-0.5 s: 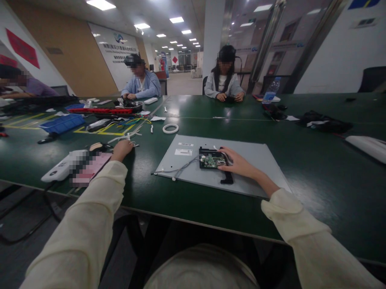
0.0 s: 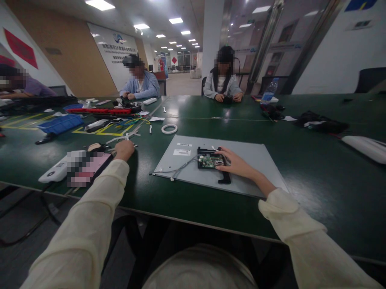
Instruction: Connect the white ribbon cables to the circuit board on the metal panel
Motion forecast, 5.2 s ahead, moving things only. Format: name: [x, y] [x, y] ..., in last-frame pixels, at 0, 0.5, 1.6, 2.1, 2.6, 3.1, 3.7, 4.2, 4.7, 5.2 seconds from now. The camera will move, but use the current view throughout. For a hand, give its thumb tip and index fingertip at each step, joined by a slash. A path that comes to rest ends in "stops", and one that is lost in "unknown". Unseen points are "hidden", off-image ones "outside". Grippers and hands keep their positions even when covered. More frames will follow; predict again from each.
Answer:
short white tape strip: [215, 149] [215, 149] [215, 149] [215, 149] [215, 149] [215, 149] [215, 149] [215, 149] [215, 149] [227, 151]
gray wire cable with white connectors: [182, 166] [182, 166] [182, 167] [184, 162] [188, 159] [190, 158] [188, 161] [185, 164] stops
right hand: [218, 169]/[215, 154] [217, 168]/[215, 154] [219, 168]/[221, 146] [220, 167]/[222, 145] [223, 165]/[227, 142] [222, 165]/[226, 142] [220, 168]/[223, 143] [221, 164]/[225, 141] [230, 155]/[226, 153] [228, 154]/[227, 153]

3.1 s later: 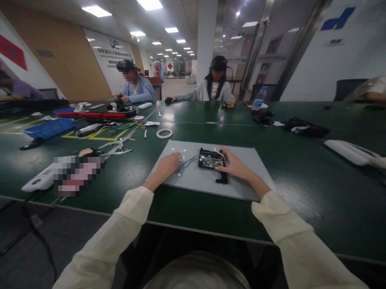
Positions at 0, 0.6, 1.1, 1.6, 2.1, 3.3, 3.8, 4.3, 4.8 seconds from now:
short white tape strip: [217, 151] [217, 151] [217, 151] [217, 151] [218, 155] [218, 155] [219, 155] [223, 154] [223, 157]
gray wire cable with white connectors: [185, 163] [183, 165] [180, 169] stops
left hand: [177, 160]/[180, 155] [175, 160]/[177, 157] [211, 155]/[213, 153] [210, 155]/[214, 150] [210, 156]/[214, 152] [212, 156]/[213, 155] [211, 154]/[213, 152] [216, 158]/[217, 155] [219, 162]/[222, 155]
right hand: [217, 169]/[220, 147] [214, 172]/[218, 148] [216, 168]/[219, 146] [225, 159]/[221, 158] [223, 158]/[221, 158] [223, 161]/[225, 161] [227, 163]/[227, 161] [223, 150]/[219, 161] [225, 154]/[227, 158]

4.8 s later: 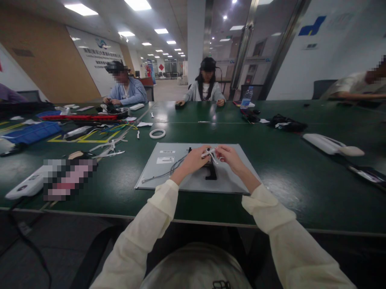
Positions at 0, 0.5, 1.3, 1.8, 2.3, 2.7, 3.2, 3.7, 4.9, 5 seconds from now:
white tape roll: [157, 133] [157, 133] [157, 133] [157, 133] [157, 133] [157, 133] [157, 133] [157, 134] [187, 134] [196, 138]
short white tape strip: [212, 151] [212, 157] [213, 170] [214, 168] [213, 170] stops
left hand: [210, 157]/[212, 150] [210, 156]/[211, 161] [208, 168]/[207, 171] [209, 167]/[207, 170] [209, 170]/[205, 170] [204, 170]/[199, 168] [173, 149]/[173, 150] [157, 139]/[159, 135] [179, 134]/[178, 134] [189, 137]/[187, 137]
right hand: [215, 150]/[217, 153] [215, 154]/[214, 155] [217, 166]/[220, 171] [220, 165]/[222, 170] [218, 169]/[221, 171] [223, 170]/[223, 168] [224, 164]/[223, 159] [219, 164]/[217, 157] [198, 142]/[201, 128] [202, 140]/[200, 130]

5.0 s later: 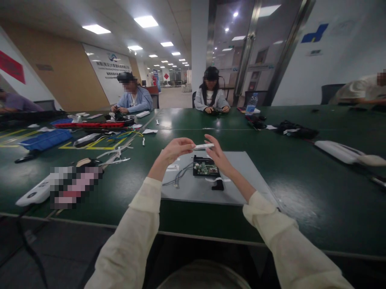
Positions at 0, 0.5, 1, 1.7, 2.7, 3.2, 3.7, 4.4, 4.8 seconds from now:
white tape roll: [202, 146] [203, 154] [202, 156] [202, 155] [210, 149] [210, 150] [212, 153] [222, 154] [221, 154]
left hand: [195, 146]/[193, 145] [194, 158]/[196, 153] [194, 161]/[195, 156] [194, 157]/[197, 148] [191, 147]/[190, 151] [192, 150]/[191, 151] [191, 150]/[190, 152] [186, 147]/[186, 150] [186, 148]/[185, 150]
right hand: [208, 148]/[206, 138] [215, 151]/[215, 156] [214, 153]/[212, 157] [211, 154]/[211, 157] [209, 154]/[211, 154] [208, 154]/[211, 155] [212, 152]/[214, 157] stops

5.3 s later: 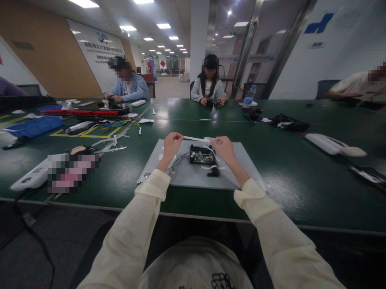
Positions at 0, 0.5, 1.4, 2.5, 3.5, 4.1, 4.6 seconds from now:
white tape roll: [214, 140] [214, 139] [213, 139] [209, 138] [208, 139] stops
long white tape strip: [195, 139] [195, 138] [195, 138] [194, 143] [198, 147] [197, 144] [197, 143]
left hand: [182, 137]/[183, 139] [181, 137]/[182, 138] [180, 136]/[181, 138] [193, 144]/[193, 141] [197, 149]/[195, 154] [199, 145]/[197, 150] [199, 143]/[198, 148]
right hand: [212, 141]/[212, 143] [211, 141]/[212, 143] [210, 142]/[212, 143] [203, 146]/[204, 145] [201, 148]/[203, 149] [202, 145]/[204, 146] [203, 143]/[205, 144]

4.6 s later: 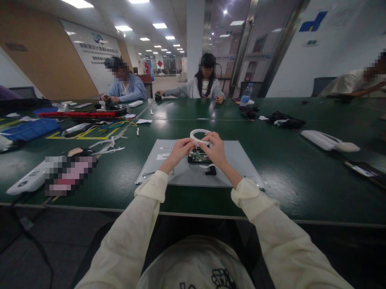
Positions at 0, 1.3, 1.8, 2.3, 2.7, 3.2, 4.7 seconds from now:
white tape roll: [202, 136] [216, 141] [191, 130] [180, 130] stops
long white tape strip: [194, 142] [176, 143] [177, 141] [180, 139] [188, 144] [189, 141] [198, 136]
left hand: [196, 142]/[196, 147] [178, 136]/[179, 140] [179, 138]/[181, 143] [181, 139]/[182, 144] [190, 145]/[193, 146] [190, 142]/[192, 139] [197, 147]/[198, 150]
right hand: [200, 142]/[202, 143] [213, 143]/[216, 142] [187, 131]/[191, 132] [186, 137]/[186, 131] [189, 148]/[186, 143] [188, 146]/[188, 140] [196, 140]/[193, 135]

